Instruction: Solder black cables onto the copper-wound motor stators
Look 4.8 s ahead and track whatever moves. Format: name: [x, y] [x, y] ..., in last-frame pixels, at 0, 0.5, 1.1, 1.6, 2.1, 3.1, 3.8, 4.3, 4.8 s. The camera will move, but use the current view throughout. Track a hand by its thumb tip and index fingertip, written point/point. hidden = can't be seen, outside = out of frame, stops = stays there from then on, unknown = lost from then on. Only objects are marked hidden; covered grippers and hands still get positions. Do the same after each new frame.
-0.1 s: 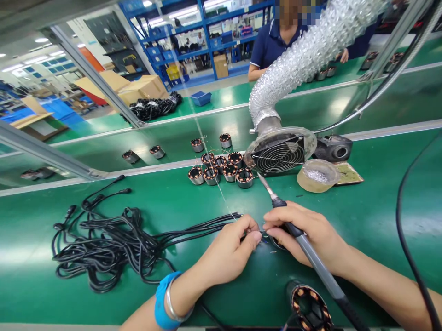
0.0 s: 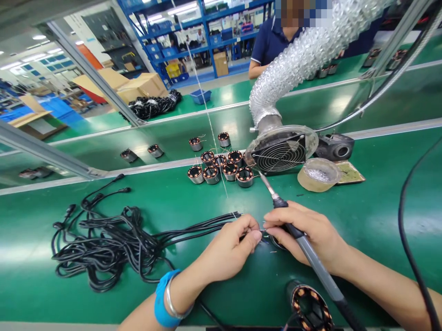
soldering iron: [304, 242] [308, 233] [347, 232] [342, 242] [341, 267] [340, 266] [340, 264] [338, 256] [316, 247]
bunch of black cables: [138, 253] [141, 252] [143, 251] stops
left hand: [262, 231]/[256, 241] [260, 221]/[254, 227] [258, 220]/[255, 228] [260, 220]/[256, 227] [260, 220]/[255, 229] [260, 220]/[255, 228] [259, 221]/[255, 229] [261, 222]/[256, 230] [265, 224]/[257, 235]
right hand: [274, 227]/[266, 224] [282, 217]/[273, 209] [314, 222]/[305, 220] [306, 231]/[293, 226] [309, 249]/[290, 241] [311, 250]/[294, 241] [310, 248]/[293, 238] [309, 237]/[293, 224] [285, 228]/[278, 224]

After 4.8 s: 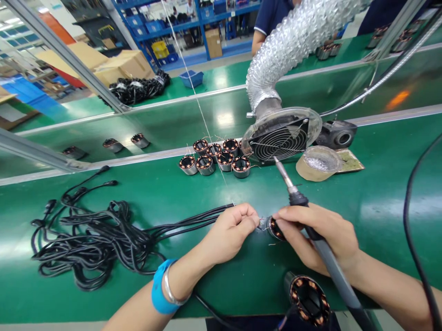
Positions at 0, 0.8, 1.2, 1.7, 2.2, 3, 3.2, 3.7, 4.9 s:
soldering iron: [319, 241] [301, 241] [314, 238] [374, 240] [370, 266] [383, 280] [373, 262] [381, 280] [388, 280]
left hand: [264, 217]/[254, 228] [263, 219]/[254, 230] [259, 217]/[255, 232] [256, 220]/[255, 234] [257, 220]/[256, 235] [258, 221]/[256, 235] [259, 220]/[257, 239] stops
right hand: [285, 220]/[278, 218] [279, 225]/[269, 215] [286, 221]/[278, 211] [326, 233]/[314, 228] [326, 253]/[304, 246] [340, 262]/[318, 251] [319, 236]/[307, 222] [331, 258]/[306, 245] [339, 258]/[318, 244]

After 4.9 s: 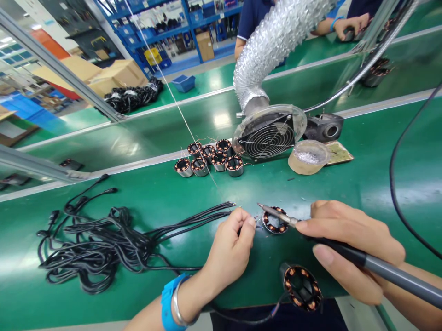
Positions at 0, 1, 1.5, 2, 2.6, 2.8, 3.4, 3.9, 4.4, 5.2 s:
soldering iron: [359, 258] [299, 250] [297, 248] [300, 236] [301, 231] [343, 244] [347, 249] [349, 268] [360, 261] [297, 227]
left hand: [251, 217]/[249, 234] [254, 222]/[252, 236] [257, 225]/[252, 235] [262, 219]/[249, 232] [259, 213]/[249, 227] [258, 214]/[250, 228] [257, 216]/[251, 229] [257, 216]/[251, 230] [256, 216]/[250, 230] [247, 207]/[248, 223]
right hand: [320, 243]/[298, 231] [273, 231]/[259, 229] [275, 234]/[262, 232] [269, 230]/[265, 221] [276, 219]/[266, 211] [304, 228]/[285, 211] [312, 240]/[295, 233] [315, 254]/[293, 245] [325, 246]/[306, 237] [275, 216]/[266, 211]

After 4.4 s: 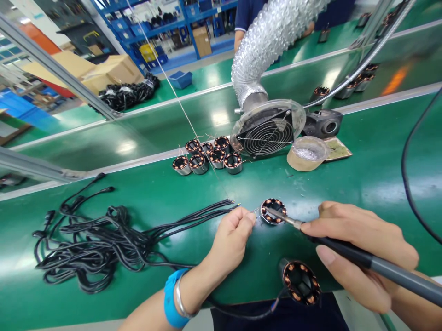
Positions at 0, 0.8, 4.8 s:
soldering iron: [359, 257] [296, 224] [228, 152]
copper-wound motor stator: [273, 211] [272, 212] [202, 160]
copper-wound motor stator: [300, 280] [300, 280] [206, 178]
bunch of black cables: [128, 251] [125, 251] [29, 140]
left hand: [255, 213]/[249, 227] [246, 204]/[247, 220] outside
right hand: [324, 242]/[305, 233] [273, 213]/[265, 207] [204, 156]/[193, 149]

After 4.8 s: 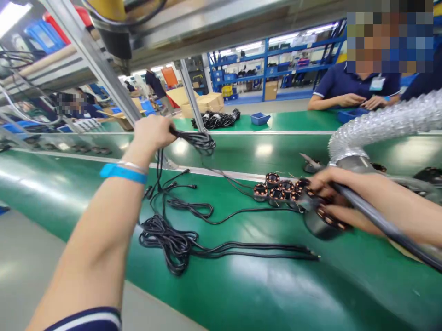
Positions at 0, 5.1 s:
copper-wound motor stator: [314, 200] [213, 151]
copper-wound motor stator: [325, 221] [220, 149]

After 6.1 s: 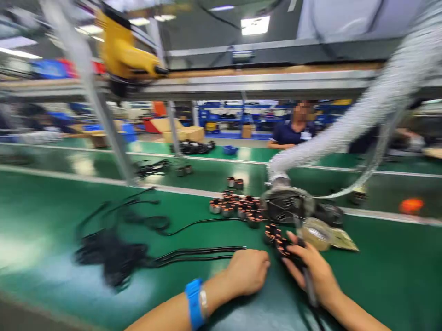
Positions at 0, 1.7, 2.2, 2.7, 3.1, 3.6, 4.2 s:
soldering iron: [306, 271] [321, 267] [319, 278] [320, 280] [315, 285] [307, 283] [305, 291]
copper-wound motor stator: [287, 248] [298, 264] [305, 283] [302, 276] [297, 284] [293, 283] [293, 284]
right hand: [287, 257]/[285, 250] [298, 276]/[304, 253] [316, 302]/[307, 262] [297, 288]/[313, 258] [302, 302]/[298, 270] [291, 297]/[289, 272] [288, 294]/[288, 269]

